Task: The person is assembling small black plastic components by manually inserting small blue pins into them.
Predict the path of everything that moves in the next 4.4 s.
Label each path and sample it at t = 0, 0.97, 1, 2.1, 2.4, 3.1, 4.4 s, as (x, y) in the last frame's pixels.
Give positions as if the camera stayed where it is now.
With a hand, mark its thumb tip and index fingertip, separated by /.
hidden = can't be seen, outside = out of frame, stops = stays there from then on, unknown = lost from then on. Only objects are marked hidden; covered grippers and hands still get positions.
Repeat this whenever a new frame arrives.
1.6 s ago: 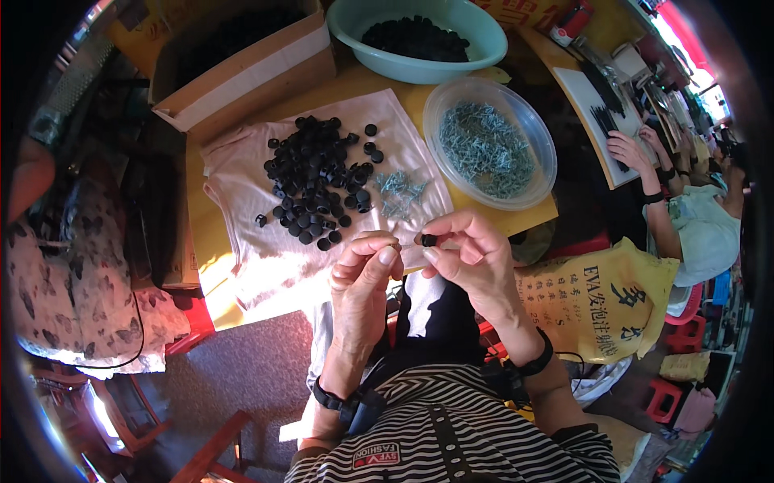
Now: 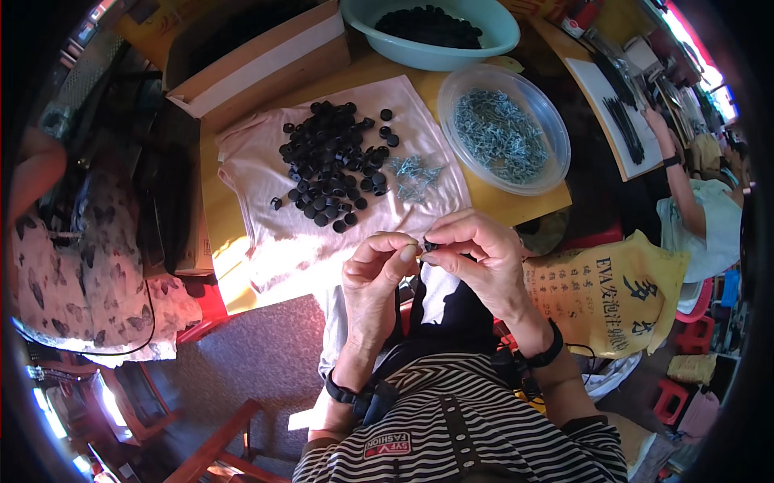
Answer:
small black plastic insert: (431, 244) (437, 227) (436, 227) (403, 262) (387, 278) (418, 242) (448, 252)
small blue pin: (420, 249) (426, 231) (425, 231) hidden hidden (406, 247) hidden
round black plastic cap: hidden hidden hidden (387, 199) (378, 236) (389, 251) (403, 264)
left hand: (409, 251)/(409, 243) (373, 202)/(375, 193) (370, 194)/(370, 185) (387, 218)/(383, 196) (386, 264)/(359, 233) (385, 267)/(374, 241) (403, 280)/(390, 256)
right hand: (433, 258)/(435, 237) (441, 240)/(436, 223) (442, 239)/(437, 223) (374, 297)/(347, 265) (402, 287)/(386, 261) (437, 248)/(418, 227) (463, 253)/(442, 234)

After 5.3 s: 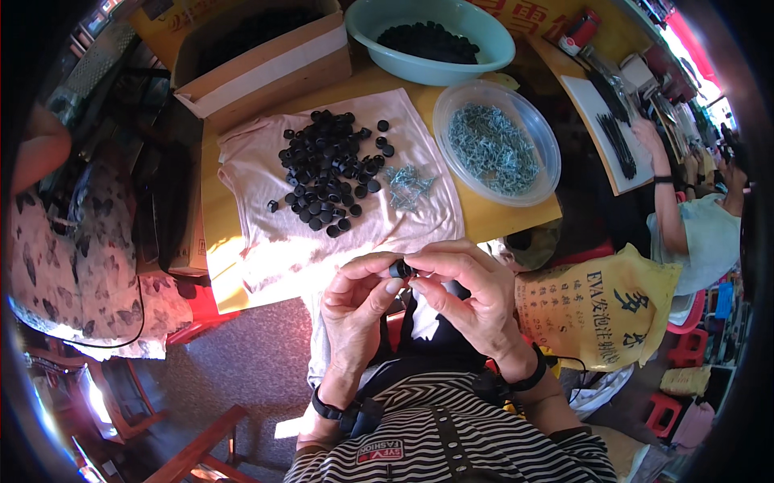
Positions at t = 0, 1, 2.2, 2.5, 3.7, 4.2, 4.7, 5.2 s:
small black plastic insert: (412, 270) (421, 265) (420, 267) (415, 258) (338, 290) (397, 225) (442, 29) hidden
round black plastic cap: (399, 269) (403, 268) (412, 273) (411, 265) (336, 294) (393, 232) (442, 30) hidden
left hand: (395, 284)/(384, 261) (398, 286)/(387, 261) (410, 291)/(404, 269) (407, 285)/(399, 261) (341, 307)/(332, 298) (384, 262)/(369, 229) (124, 350)/(115, 337) (174, 328)/(162, 312)
right hand: (423, 281)/(415, 260) (430, 279)/(423, 255) (429, 272)/(419, 257) (425, 260)/(414, 245) (348, 297)/(332, 285) (396, 241)/(395, 207) (439, 39)/(448, 33) (281, 402)/(238, 373)

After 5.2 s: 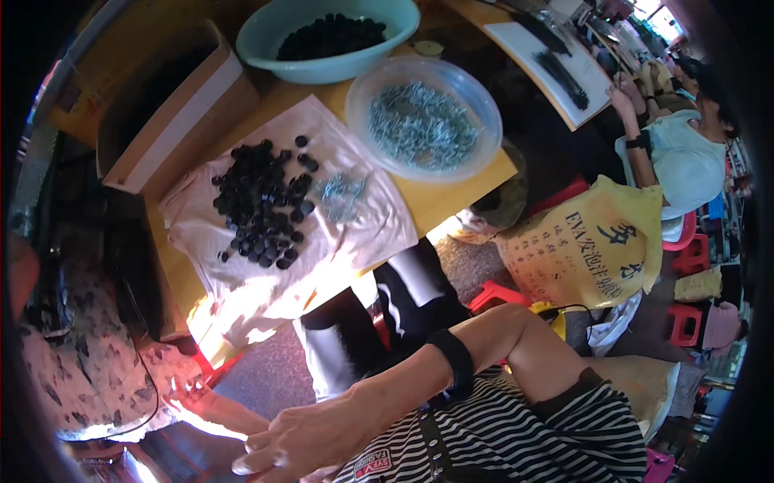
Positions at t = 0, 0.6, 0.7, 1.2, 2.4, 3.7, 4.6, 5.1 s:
small black plastic insert: hidden hidden hidden hidden hidden hidden (284, 192) (322, 253)
left hand: (182, 395)/(167, 383) (227, 341)/(211, 324) (242, 332)/(222, 314) (260, 340)/(248, 320) (287, 277)/(276, 259) (319, 263)/(313, 238) (312, 255)/(305, 233) (323, 268)/(308, 249)
right hand: (288, 437)/(243, 422) outside outside unknown

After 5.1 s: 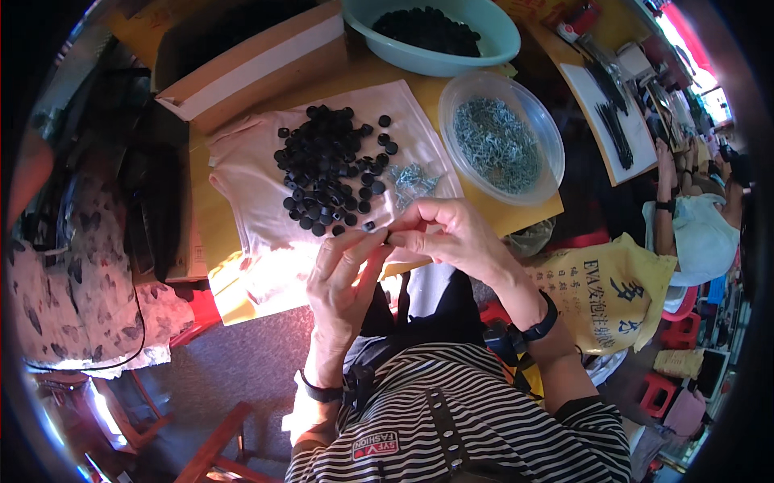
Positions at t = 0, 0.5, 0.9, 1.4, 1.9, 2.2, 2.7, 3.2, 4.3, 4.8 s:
small black plastic insert: (388, 238) (438, 257) (440, 227) (434, 228) (447, 223) (446, 224) (432, 228) (417, 238) (435, 227) (444, 233)
small blue pin: hidden hidden hidden hidden (413, 211) (431, 230) (422, 237) (412, 244) (426, 230) (436, 237)
round black plastic cap: hidden hidden hidden hidden hidden hidden hidden hidden (381, 192) (417, 240)
left hand: (383, 252)/(378, 231) (433, 270)/(434, 245) (409, 222)/(416, 210) (409, 220)/(416, 211) (405, 217)/(403, 207) (420, 236)/(417, 226) (417, 246)/(411, 236) (409, 254)/(404, 244) (379, 206)/(377, 189) (419, 256)/(403, 228)
right hand: (398, 242)/(391, 234) (452, 253)/(433, 252) (446, 238)/(450, 225) (444, 243)/(445, 228) (457, 229)/(443, 218) (458, 226)/(439, 221) (445, 230)/(429, 225) (432, 244)/(417, 233) (440, 236)/(433, 222) (459, 241)/(444, 225)

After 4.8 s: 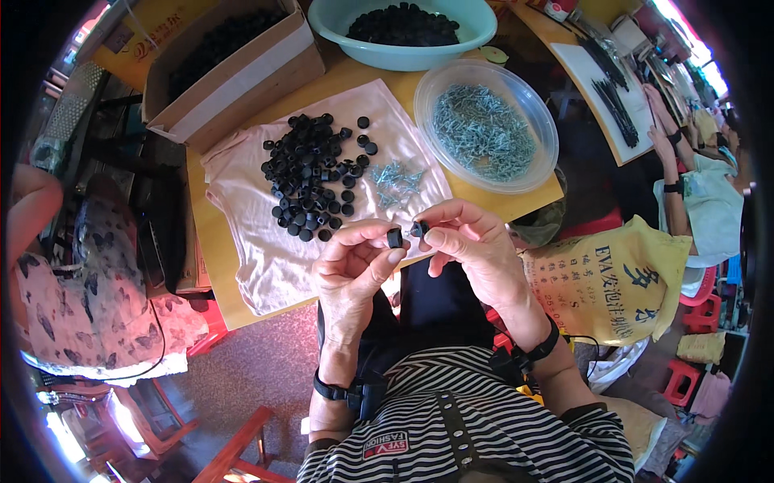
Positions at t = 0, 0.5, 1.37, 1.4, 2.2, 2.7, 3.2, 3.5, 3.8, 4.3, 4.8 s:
small black plastic insert: (418, 228) (437, 238) (419, 249) (418, 249) (412, 249) (408, 244) (408, 246) (404, 238) (424, 37) hidden hidden
small blue pin: (410, 233) (428, 245) hidden hidden hidden hidden hidden hidden hidden hidden hidden
round black plastic cap: (394, 238) (414, 255) (409, 253) (408, 253) (405, 256) (404, 250) (406, 251) (404, 243) (424, 38) hidden hidden
left hand: (398, 254)/(378, 226) (409, 270)/(397, 247) (403, 270)/(392, 249) (403, 269)/(393, 249) (404, 271)/(393, 248) (404, 269)/(391, 247) (407, 268)/(396, 254) (406, 258)/(392, 243) (321, 228)/(324, 214) (279, 228)/(271, 217) (279, 220)/(274, 209)
right hand: (433, 235)/(420, 220) (454, 241)/(435, 228) (428, 263)/(430, 238) (428, 262)/(430, 237) (426, 261)/(420, 240) (419, 270)/(413, 238) (416, 258)/(412, 236) (413, 248)/(408, 225) (426, 46)/(437, 40) (379, 140)/(377, 132) (359, 159)/(351, 150)

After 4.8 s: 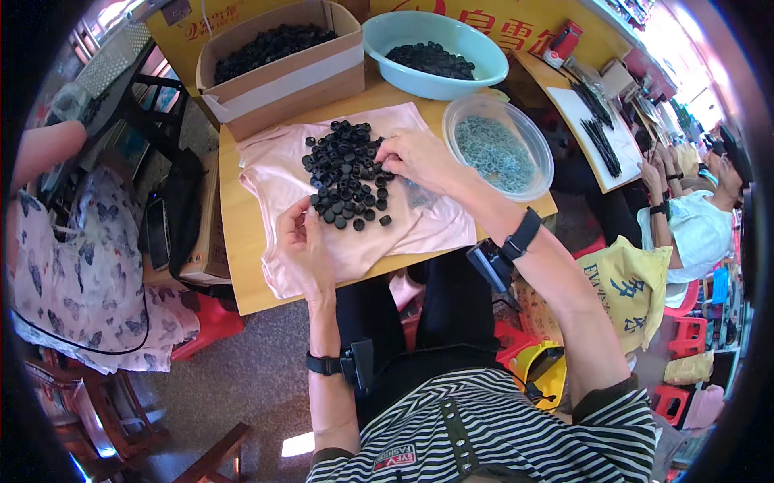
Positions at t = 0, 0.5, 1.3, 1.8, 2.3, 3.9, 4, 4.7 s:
small black plastic insert: hidden (438, 191) (447, 221) (455, 216) (449, 222) (435, 240) (435, 240) (441, 213)
small blue pin: hidden hidden hidden (431, 210) (424, 226) (430, 244) (429, 243) hidden
left hand: (312, 210)/(307, 200) (355, 212)/(353, 201) (418, 213)/(416, 208) (427, 213)/(427, 208) (413, 228)/(410, 217) (422, 252)/(420, 237) (423, 251)/(421, 237) (384, 185)/(381, 166)
right hand: (390, 166)/(382, 158) (443, 199)/(441, 189) (453, 231)/(453, 220) (464, 221)/(455, 213) (459, 221)/(447, 215) (444, 241)/(432, 227) (443, 240)/(430, 228) (449, 218)/(440, 208)

